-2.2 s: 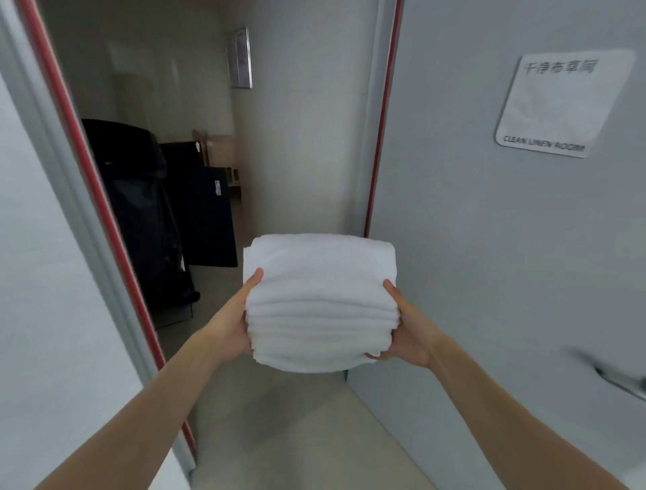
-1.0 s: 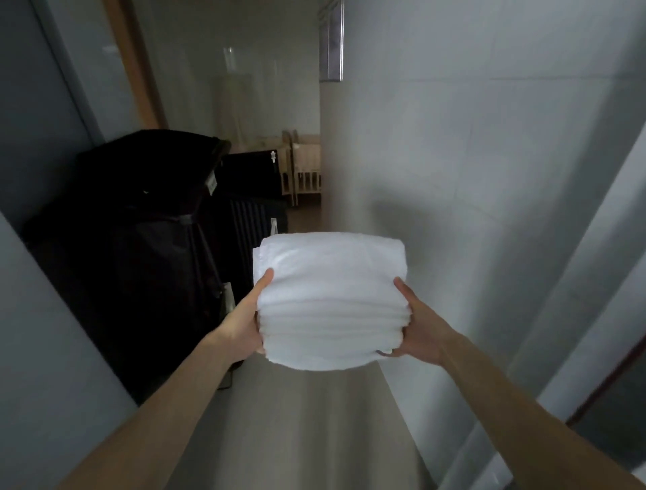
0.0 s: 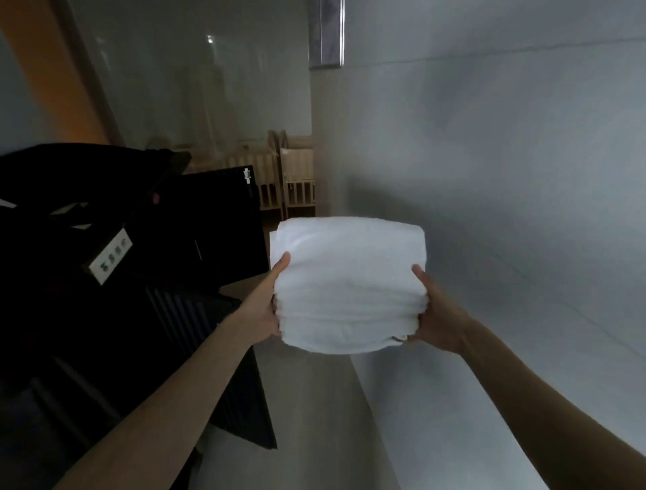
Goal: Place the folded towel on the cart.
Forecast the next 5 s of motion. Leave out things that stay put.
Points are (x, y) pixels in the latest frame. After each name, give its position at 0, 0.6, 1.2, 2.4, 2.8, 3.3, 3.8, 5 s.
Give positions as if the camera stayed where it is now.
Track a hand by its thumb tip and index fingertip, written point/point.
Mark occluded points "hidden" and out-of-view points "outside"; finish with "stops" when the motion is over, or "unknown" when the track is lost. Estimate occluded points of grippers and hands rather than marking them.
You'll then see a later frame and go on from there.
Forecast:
stack of folded white towels: (349, 284) (298, 224) (241, 214) (189, 244) (170, 248) (141, 257) (130, 275) (132, 277)
left hand: (295, 258)/(308, 279) (264, 201)/(271, 220) (210, 202)/(218, 220) (171, 239)/(179, 254) (154, 243)/(158, 257) (122, 259)/(123, 267) (118, 282)/(113, 289) (116, 266)/(100, 266)
right hand: (410, 270)/(390, 281) (328, 204)/(322, 221) (262, 195)/(259, 207) (194, 219)/(195, 238) (170, 221)/(170, 242) (141, 230)/(135, 249) (140, 253)/(135, 267) (120, 262)/(106, 265)

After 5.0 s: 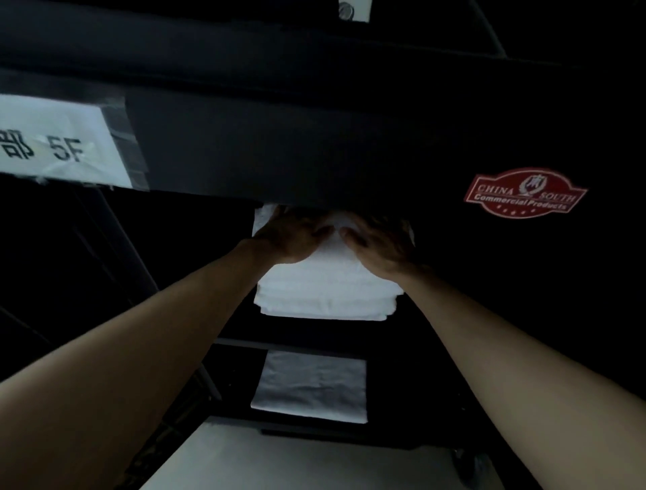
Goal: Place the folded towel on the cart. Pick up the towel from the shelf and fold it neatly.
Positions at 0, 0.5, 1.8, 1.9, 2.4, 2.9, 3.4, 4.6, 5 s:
left hand: (329, 226)/(333, 205) (297, 222)/(304, 216) unknown
right hand: (343, 230)/(344, 213) (351, 246)/(347, 254) unknown

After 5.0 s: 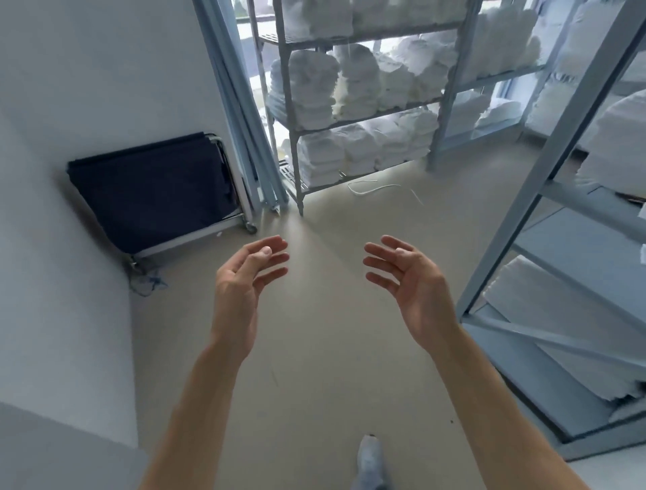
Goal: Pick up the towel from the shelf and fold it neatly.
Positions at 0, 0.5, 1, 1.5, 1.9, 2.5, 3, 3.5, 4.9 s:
left hand: (267, 253)/(283, 242) (318, 125)/(326, 122) (371, 100)/(378, 97) (416, 77)/(424, 79) (438, 70)/(443, 69) (505, 73)/(512, 71) (542, 66)/(548, 72) (609, 96)/(613, 99) outside
right hand: (396, 257)/(381, 240) (388, 138)/(380, 130) (419, 106)/(415, 103) (451, 93)/(449, 91) (465, 84)/(465, 80) (521, 84)/(524, 80) (547, 91)/(552, 89) (612, 106)/(620, 104) outside

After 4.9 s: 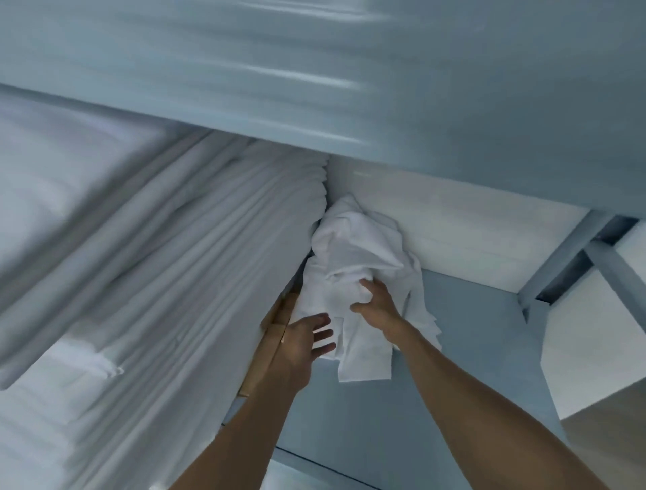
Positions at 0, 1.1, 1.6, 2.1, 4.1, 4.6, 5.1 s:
loose white towel: (358, 298) (388, 322) (391, 329) (424, 339) outside outside outside
left hand: (322, 321)/(329, 319) (406, 362)/(392, 358) (425, 387)/(415, 379) (394, 380)/(415, 343) outside outside unknown
right hand: (351, 306)/(360, 280) (427, 396)/(426, 367) (449, 345)/(431, 330) (440, 367)/(419, 345) unknown

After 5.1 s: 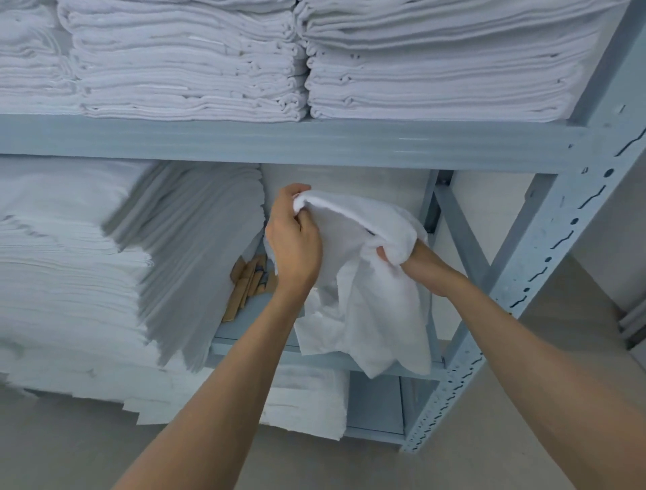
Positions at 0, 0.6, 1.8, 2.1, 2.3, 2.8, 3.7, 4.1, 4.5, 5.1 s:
loose white towel: (361, 283) (324, 389) outside outside outside outside outside outside outside outside
left hand: (296, 212)/(310, 194) (240, 266)/(209, 298) (179, 443)/(129, 457) (205, 469)/(193, 484) outside outside outside outside outside outside
right hand: (376, 246)/(373, 243) (354, 375)/(383, 370) (444, 453)/(459, 476) (445, 480)/(462, 489) outside outside outside outside outside outside

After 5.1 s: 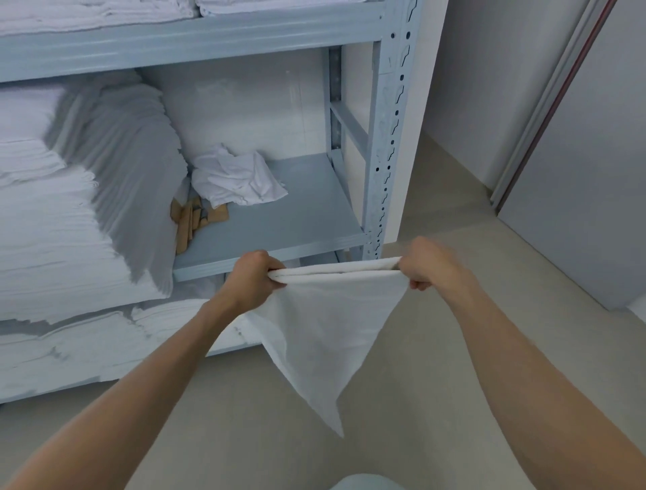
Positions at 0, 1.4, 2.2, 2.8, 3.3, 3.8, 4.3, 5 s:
loose white towel: (328, 323) (294, 299) (328, 234) (315, 358) (301, 340) (304, 314) (317, 296) (302, 283)
left hand: (282, 280)/(287, 275) (222, 275)/(235, 273) (295, 284)/(296, 293) (298, 263)/(297, 273) (254, 266)/(255, 278) (214, 258)/(225, 263) (218, 265)/(219, 270) (211, 243)/(230, 242)
right hand: (409, 266)/(409, 269) (244, 229)/(268, 231) (297, 91)/(318, 86) (368, 314)/(368, 331) (371, 319)/(363, 324) (358, 236)/(359, 242) (365, 216)/(368, 221) (375, 188)/(383, 198)

